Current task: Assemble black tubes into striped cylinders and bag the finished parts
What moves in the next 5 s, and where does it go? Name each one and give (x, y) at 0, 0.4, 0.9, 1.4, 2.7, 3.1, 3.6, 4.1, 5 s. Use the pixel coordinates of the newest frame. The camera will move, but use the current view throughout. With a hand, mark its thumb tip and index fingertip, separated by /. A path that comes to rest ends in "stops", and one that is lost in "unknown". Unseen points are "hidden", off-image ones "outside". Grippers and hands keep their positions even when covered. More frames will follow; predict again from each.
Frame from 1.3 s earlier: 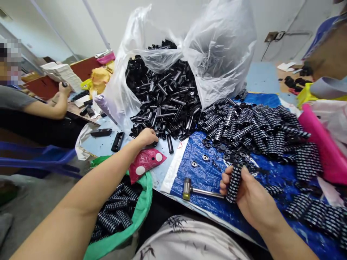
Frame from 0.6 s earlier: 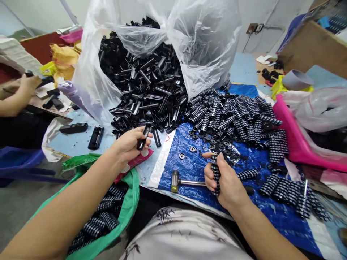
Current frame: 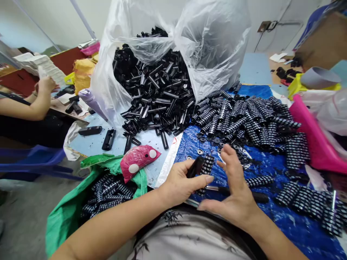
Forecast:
small mallet with yellow tip: (218, 189) (218, 189) (218, 189) (203, 177) (217, 190) stops
black plastic tube piece: (194, 168) (201, 164) (192, 165) (175, 167) hidden hidden hidden hidden hidden
striped black cylinder: (205, 173) (202, 180) (191, 176) (173, 172) hidden hidden hidden hidden hidden
black plastic tube piece: hidden hidden hidden hidden (164, 138) (163, 137) (151, 129) (192, 157) (195, 166)
striped black cylinder: hidden hidden hidden hidden hidden hidden (275, 130) (217, 171) (212, 167)
left hand: (216, 178)/(202, 178) (204, 162)/(204, 172) (195, 168)/(192, 165) (183, 175)/(177, 170) (164, 141)/(160, 143) (166, 134)/(158, 139) (153, 130)/(152, 127) (208, 160)/(200, 162) (214, 174)/(207, 172)
right hand: (200, 195)/(219, 154) (197, 197)/(214, 168) (199, 198)/(206, 170) (205, 177)/(201, 173) (254, 161)/(254, 157) (268, 129)/(278, 126) (266, 135)/(279, 127) (210, 171)/(215, 166) (220, 151)/(203, 153)

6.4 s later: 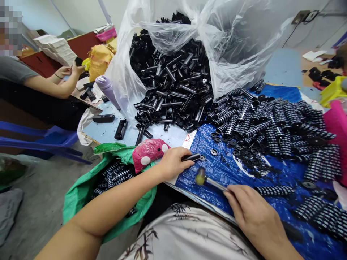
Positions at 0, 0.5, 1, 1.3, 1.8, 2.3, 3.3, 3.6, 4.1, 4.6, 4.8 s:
small mallet with yellow tip: (230, 193) (228, 180) (216, 195) (217, 194) (229, 191) (229, 191) (229, 191) (229, 191) (229, 191) (229, 191) (223, 193)
black plastic tube piece: (190, 157) (184, 163) (170, 165) hidden hidden hidden hidden hidden hidden hidden hidden
striped black cylinder: (189, 161) (182, 168) (171, 168) hidden hidden hidden hidden hidden hidden hidden hidden
black plastic tube piece: hidden hidden (138, 137) (138, 137) (155, 127) (157, 111) (205, 160) (224, 164) (214, 158) (211, 168) (192, 154)
striped black cylinder: hidden hidden hidden hidden hidden (308, 153) (244, 181) (236, 170) (222, 174) (214, 175) (190, 158)
left hand: (195, 162)/(195, 158) (196, 171)/(191, 162) (169, 182)/(169, 175) (140, 144)/(137, 146) (155, 128)/(153, 129) (156, 112)/(155, 109) (213, 150)/(209, 150) (243, 175)/(232, 170) (218, 152)/(219, 167) (224, 165)/(218, 163) (201, 160)/(199, 156)
right hand: (229, 194)/(225, 187) (221, 180)/(214, 169) (217, 201)/(211, 191) (218, 199)/(215, 191) (319, 172)/(324, 168) (298, 161)/(320, 154) (256, 157)/(234, 158) (251, 156)/(229, 154) (214, 188)/(238, 161) (210, 188)/(231, 162) (219, 194)/(219, 182)

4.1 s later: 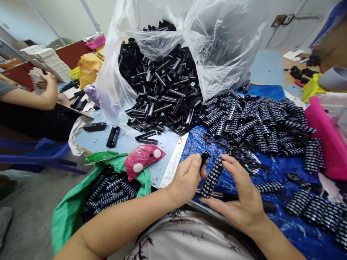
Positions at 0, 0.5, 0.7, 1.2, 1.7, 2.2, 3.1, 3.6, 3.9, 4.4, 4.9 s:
small mallet with yellow tip: (222, 196) (222, 196) (216, 196) (209, 178) (202, 199) (211, 196) (222, 194) stops
black plastic tube piece: (202, 162) (200, 173) (183, 159) (182, 165) (173, 172) hidden hidden hidden hidden hidden hidden
striped black cylinder: (212, 178) (204, 179) (182, 162) (182, 169) (174, 175) hidden hidden hidden hidden hidden hidden
black plastic tube piece: hidden hidden (148, 143) (148, 143) (148, 143) (148, 142) (162, 145) (196, 161) (209, 165) (203, 169) (207, 170)
striped black cylinder: hidden hidden hidden hidden hidden hidden (289, 154) (236, 176) (226, 169) (214, 174) (209, 178)
left hand: (206, 156)/(209, 170) (212, 169)/(209, 166) (192, 164)/(191, 160) (189, 176)/(183, 170) (172, 183)/(170, 176) (144, 144)/(146, 143) (169, 140)/(163, 141) (205, 158)/(200, 162) (230, 178)/(218, 163) (223, 178)/(210, 177) (218, 167)/(218, 168)
right hand: (206, 192)/(224, 164) (202, 192)/(219, 165) (212, 197)/(212, 185) (210, 181)/(206, 174) (205, 202)/(199, 194) (213, 196)/(212, 188) (291, 155)/(286, 145) (243, 154)/(224, 156) (239, 155)/(221, 154) (209, 190)/(229, 159) (207, 186)/(224, 166)

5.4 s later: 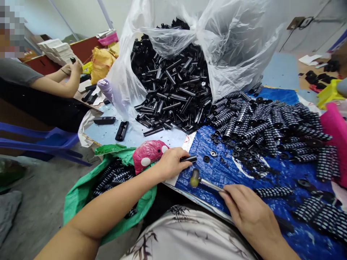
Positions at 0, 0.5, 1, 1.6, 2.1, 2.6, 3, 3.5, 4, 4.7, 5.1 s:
small mallet with yellow tip: (226, 192) (223, 181) (219, 197) (228, 191) (228, 191) (228, 191) (228, 191) (228, 191) (228, 191) (235, 188) (228, 183)
black plastic tube piece: (188, 159) (184, 163) (152, 180) hidden hidden hidden hidden hidden hidden hidden hidden
striped black cylinder: (187, 162) (180, 170) (152, 183) hidden hidden hidden hidden hidden hidden hidden hidden
black plastic tube piece: (153, 131) (153, 131) (153, 131) (157, 125) (182, 142) (203, 153) (219, 161) (215, 166) (219, 169) (190, 160) (185, 163)
striped black cylinder: hidden hidden hidden hidden (327, 159) (257, 185) (251, 182) (227, 170) (221, 177) (189, 163) (182, 171)
left hand: (194, 164)/(193, 160) (194, 173)/(188, 165) (158, 183)/(161, 175) (154, 128)/(154, 131) (184, 134)/(183, 138) (216, 149)/(207, 148) (232, 164)/(223, 167) (239, 179)/(226, 177) (231, 162)/(229, 166) (195, 165)/(192, 161) (196, 172)/(189, 164)
right hand: (225, 193)/(223, 187) (218, 184)/(213, 174) (216, 199)/(213, 192) (309, 175)/(309, 171) (327, 166)/(339, 163) (270, 157)/(244, 162) (266, 159)/(237, 156) (215, 190)/(244, 158) (213, 189)/(237, 165) (234, 193)/(229, 184) (223, 184)/(217, 174)

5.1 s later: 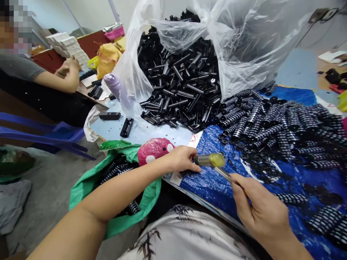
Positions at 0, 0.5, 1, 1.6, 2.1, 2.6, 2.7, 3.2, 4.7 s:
small mallet with yellow tip: (239, 186) (230, 198) (232, 196) (241, 194) (241, 194) (241, 194) (241, 194) (241, 194) (235, 181)
black plastic tube piece: (191, 163) (156, 175) hidden hidden hidden hidden hidden hidden hidden
striped black cylinder: (187, 170) (156, 179) hidden hidden hidden hidden hidden hidden hidden
black plastic tube piece: hidden hidden hidden (171, 142) (207, 150) (223, 158) (230, 160) (217, 151) (191, 166)
striped black cylinder: hidden hidden hidden (239, 123) (253, 162) (248, 166) (241, 161) (225, 171) (190, 170)
left hand: (202, 172)/(195, 164) (164, 183)/(166, 174) (164, 122)/(166, 125) (177, 130)/(173, 135) (219, 147)/(216, 148) (248, 168)/(236, 164) (252, 171)/(240, 166) (222, 146)/(222, 162) (200, 175)/(192, 166)
right hand: (231, 187)/(226, 176) (229, 203)/(224, 193) (232, 186)/(228, 179) (230, 129)/(240, 122) (268, 145)/(241, 151) (262, 149)/(238, 149) (256, 150)/(233, 146) (216, 184)/(244, 154) (229, 182)/(222, 170)

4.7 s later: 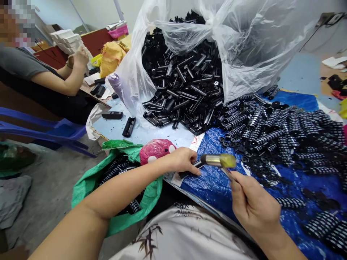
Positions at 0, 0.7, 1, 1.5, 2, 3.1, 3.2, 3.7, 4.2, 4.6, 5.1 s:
small mallet with yellow tip: (237, 184) (218, 194) (211, 193) (227, 189) (247, 193) (247, 193) (247, 193) (247, 193) (247, 193) (247, 193) (236, 192)
black plastic tube piece: (193, 167) (195, 160) (196, 160) hidden hidden hidden hidden hidden hidden hidden hidden
striped black cylinder: (191, 171) (194, 164) (194, 164) hidden hidden hidden hidden hidden hidden hidden hidden
black plastic tube piece: hidden hidden hidden hidden (174, 125) (200, 150) (200, 146) (226, 163) (225, 160) (227, 169) (196, 157)
striped black cylinder: hidden hidden hidden hidden hidden (248, 179) (247, 181) (245, 172) (233, 175) (228, 177) (195, 160)
left hand: (202, 176)/(194, 167) (201, 168)/(192, 162) (202, 169)/(193, 161) (170, 131)/(166, 135) (176, 132)/(169, 136) (199, 154)/(197, 150) (204, 152)/(204, 146) (248, 175)/(237, 164) (232, 159)/(226, 173) (241, 167)/(235, 169) (202, 162)/(201, 159)
right hand: (230, 184)/(224, 173) (218, 195)/(210, 185) (207, 191)/(203, 184) (219, 188)/(220, 183) (275, 139)/(264, 134) (253, 158)/(237, 164) (254, 159)/(235, 163) (258, 158)/(235, 155) (221, 189)/(255, 161) (217, 186)/(249, 165) (233, 194)/(229, 184)

